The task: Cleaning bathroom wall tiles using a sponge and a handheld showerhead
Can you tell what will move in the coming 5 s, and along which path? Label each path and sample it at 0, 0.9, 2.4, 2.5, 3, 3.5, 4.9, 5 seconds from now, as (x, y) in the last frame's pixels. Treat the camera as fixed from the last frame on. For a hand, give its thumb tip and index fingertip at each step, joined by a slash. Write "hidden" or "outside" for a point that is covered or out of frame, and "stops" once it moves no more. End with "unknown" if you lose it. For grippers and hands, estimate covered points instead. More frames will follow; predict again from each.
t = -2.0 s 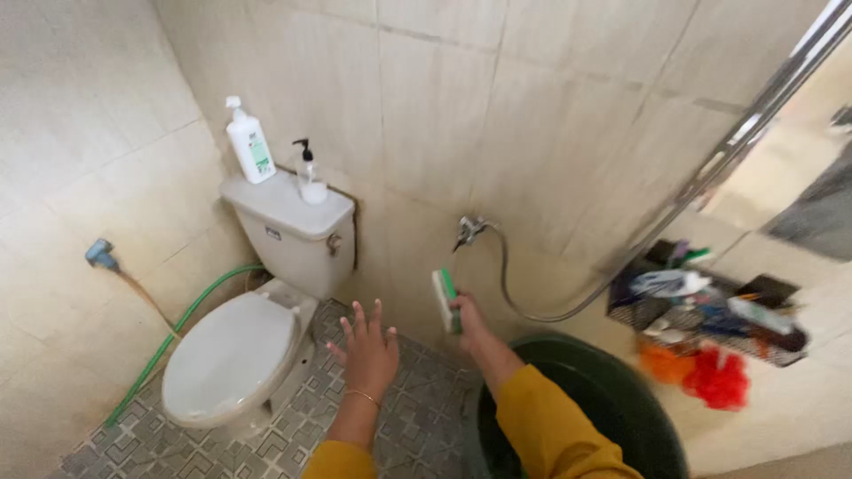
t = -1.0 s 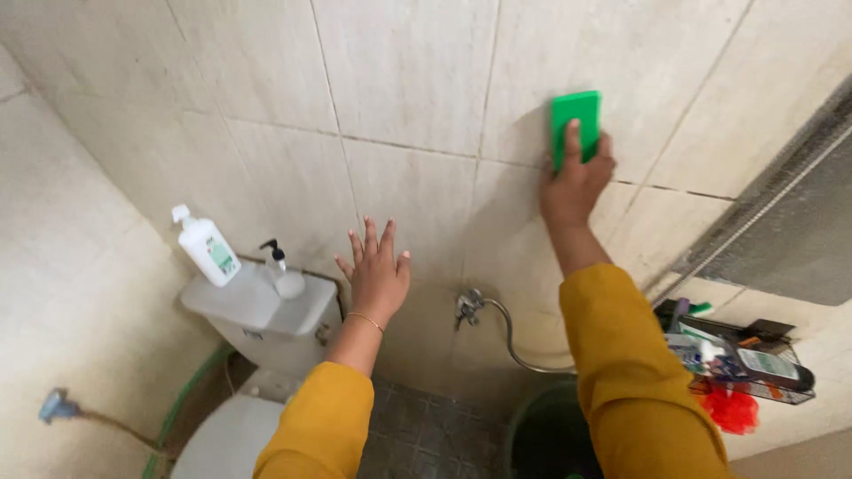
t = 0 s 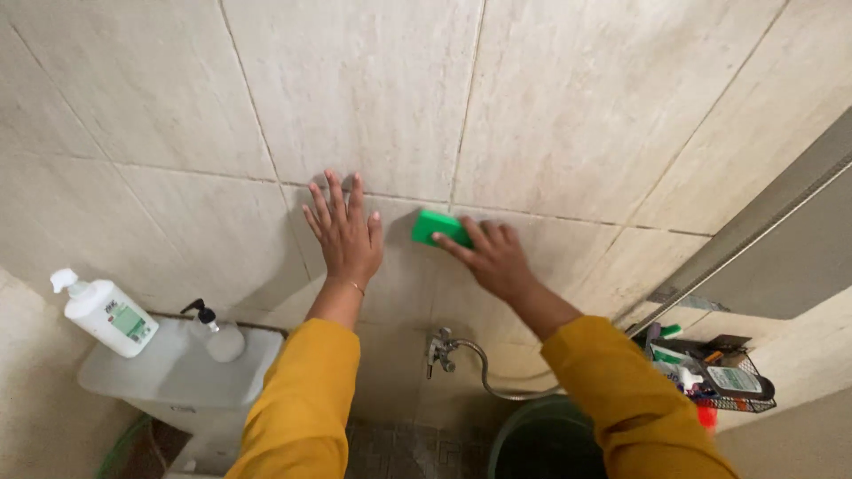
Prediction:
green scrub brush: (441, 230) (420, 158) (422, 198) (425, 199) (460, 236) (494, 229) (552, 205) (539, 216)
left hand: (376, 216)/(356, 178) (325, 205)/(316, 169) (319, 216)/(316, 181) (332, 215)/(333, 180) (394, 209)/(408, 179) (463, 191)/(480, 155) (479, 194)/(489, 153) (476, 194)/(488, 155)
right hand: (458, 247)/(437, 235) (430, 185)/(410, 164) (420, 220)/(411, 201) (425, 225)/(414, 202) (461, 249)/(453, 241) (490, 250)/(483, 228) (535, 228)/(550, 204) (529, 239)/(534, 218)

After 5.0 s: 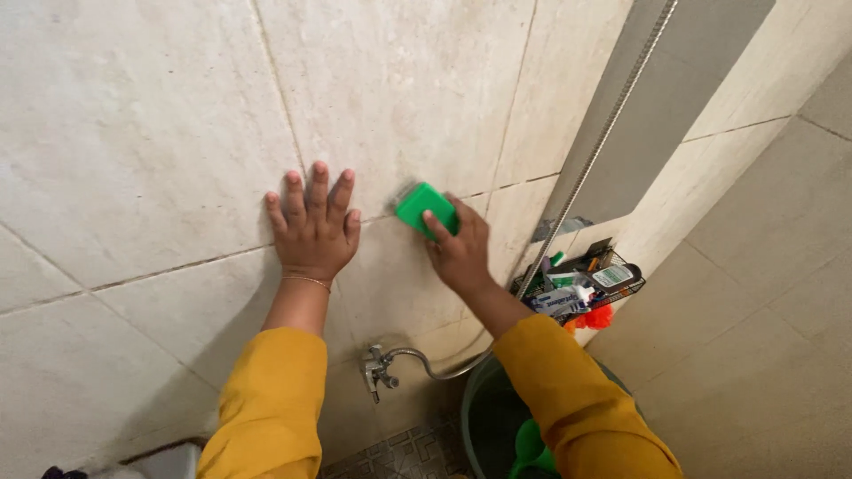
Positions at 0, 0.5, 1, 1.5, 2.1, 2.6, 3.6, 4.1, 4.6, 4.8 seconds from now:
green scrub brush: (426, 210) (404, 151) (319, 160) (239, 316) (158, 307) (51, 313) (96, 407) (211, 288) (302, 236) (351, 193)
left hand: (357, 214)/(353, 170) (314, 252)/(305, 213) (205, 293)/(179, 258) (131, 310)/(89, 274) (84, 303)/(45, 263) outside outside (121, 286)/(86, 245) (189, 259)/(185, 215) (227, 242)/(226, 198)
right hand: (425, 234)/(422, 214) (395, 189)/(406, 152) (331, 197)/(312, 165) (267, 318)/(231, 326) (186, 315)/(146, 319) (101, 319)/(42, 324) (150, 390)/(92, 414) (230, 302)/(202, 301) (313, 249)/(291, 243) (345, 220)/(343, 195)

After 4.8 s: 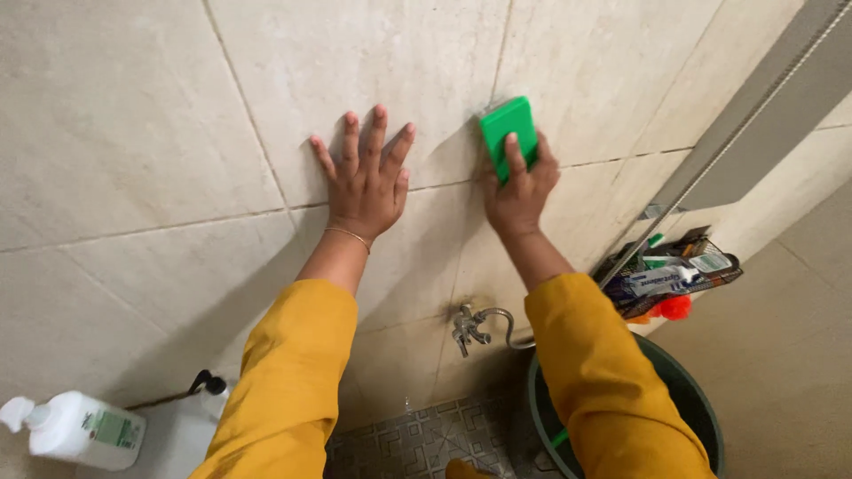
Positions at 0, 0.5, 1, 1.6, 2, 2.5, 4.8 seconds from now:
green scrub brush: (509, 136) (612, 127) (526, 206) (459, 244) (480, 252) (475, 253) (814, 59)
left hand: (405, 167)/(417, 125) (480, 143)/(487, 94) (480, 143)/(474, 89) (470, 144)/(463, 91) (468, 147)/(462, 96) (471, 157)/(478, 111) unknown
right hand: (491, 163)/(507, 135) (579, 151)/(617, 125) (523, 214)/(524, 210) (464, 256)/(456, 250) (489, 260)/(476, 258) (484, 261)/(472, 257) (787, 87)/(834, 54)

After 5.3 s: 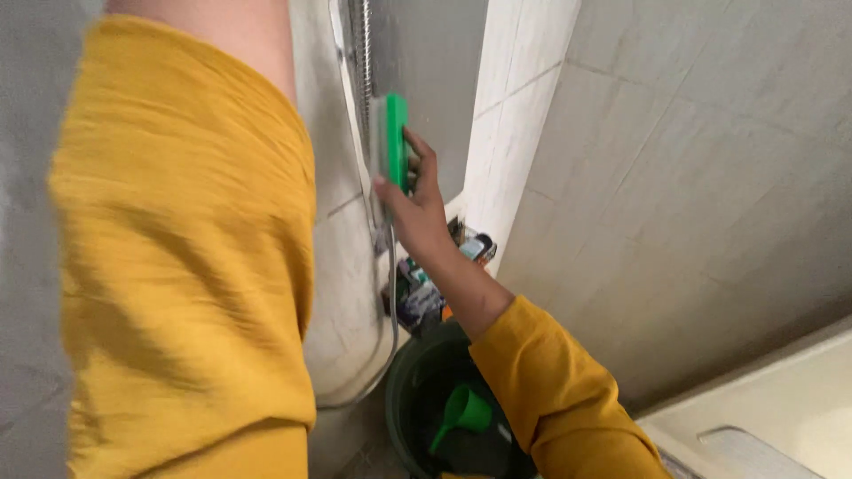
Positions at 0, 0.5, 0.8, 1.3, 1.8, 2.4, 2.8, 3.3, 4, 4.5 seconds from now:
green scrub brush: (391, 142) (340, 246) (287, 346) (290, 432) (258, 471) (274, 446) (281, 452) (300, 435) (303, 465) (282, 447)
chrome handheld showerhead: hidden hidden (228, 250) (144, 459) (153, 466) (176, 467) (159, 464) (132, 461) (186, 448) outside
right hand: (382, 179)/(410, 131) (329, 270)/(360, 218) (280, 369)/(300, 319) (277, 441)/(281, 436) outside/(258, 470) (253, 444)/(262, 452) (262, 468)/(276, 454) (286, 442)/(288, 434) outside/(289, 452) (265, 454)/(272, 445)

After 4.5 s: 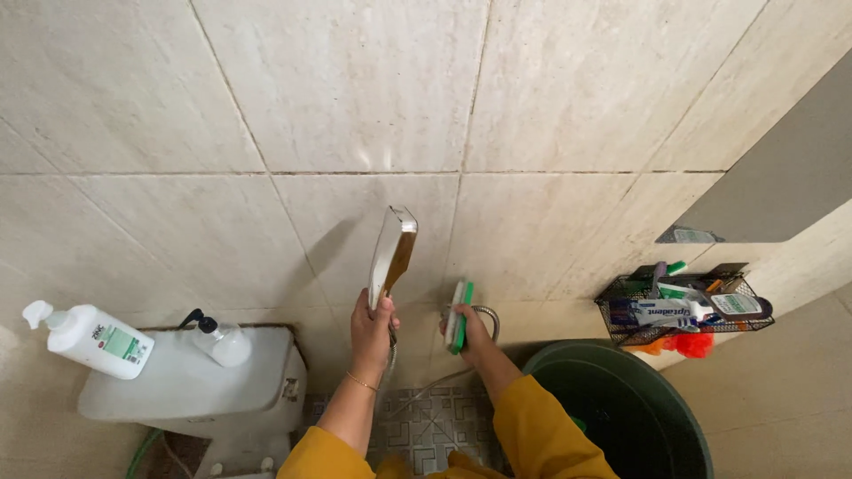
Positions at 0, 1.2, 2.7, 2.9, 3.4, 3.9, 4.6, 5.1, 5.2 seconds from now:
green scrub brush: (461, 315) (459, 306) (469, 312) (467, 312) (458, 318) (455, 324) (451, 329) (439, 280) (429, 244)
chrome handheld showerhead: (391, 255) (410, 261) (433, 293) (427, 293) (400, 306) (354, 305) (340, 303) (337, 296) (336, 294)
left hand: (385, 294)/(385, 298) (397, 295)/(393, 302) (430, 330)/(423, 338) (426, 329)/(419, 337) (400, 341)/(396, 347) (360, 348)/(360, 353) (346, 347)/(346, 350) stops
right hand: (452, 310)/(452, 309) (457, 287)/(450, 298) (450, 310)/(460, 292) (450, 313)/(460, 292) (451, 328)/(461, 299) (449, 348)/(460, 316) (451, 353)/(459, 323) (436, 284)/(421, 269) (420, 248)/(411, 242)

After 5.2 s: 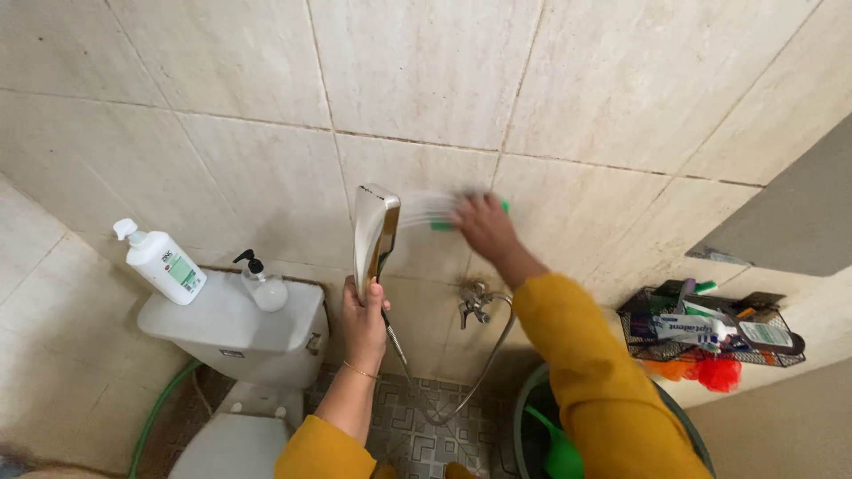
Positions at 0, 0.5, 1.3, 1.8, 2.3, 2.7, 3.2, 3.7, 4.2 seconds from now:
green scrub brush: (463, 214) (444, 234) (468, 269) (471, 292) stops
chrome handheld showerhead: (374, 239) (345, 224) (392, 239) (411, 242) (411, 240) (409, 240) (395, 232) (380, 219) (373, 219)
left hand: (373, 281)/(373, 288) (350, 269)/(351, 273) (387, 278)/(383, 284) (405, 279)/(400, 284) (404, 277)/(401, 283) (403, 278)/(401, 285) (393, 274)/(388, 278) (378, 261)/(375, 264) (371, 263)/(367, 264)
right hand: (454, 216)/(447, 210) (440, 236)/(421, 223) (467, 287)/(472, 255) (478, 301)/(470, 281) (483, 302)/(468, 279) (484, 310)/(466, 279) (482, 300)/(467, 282) stops

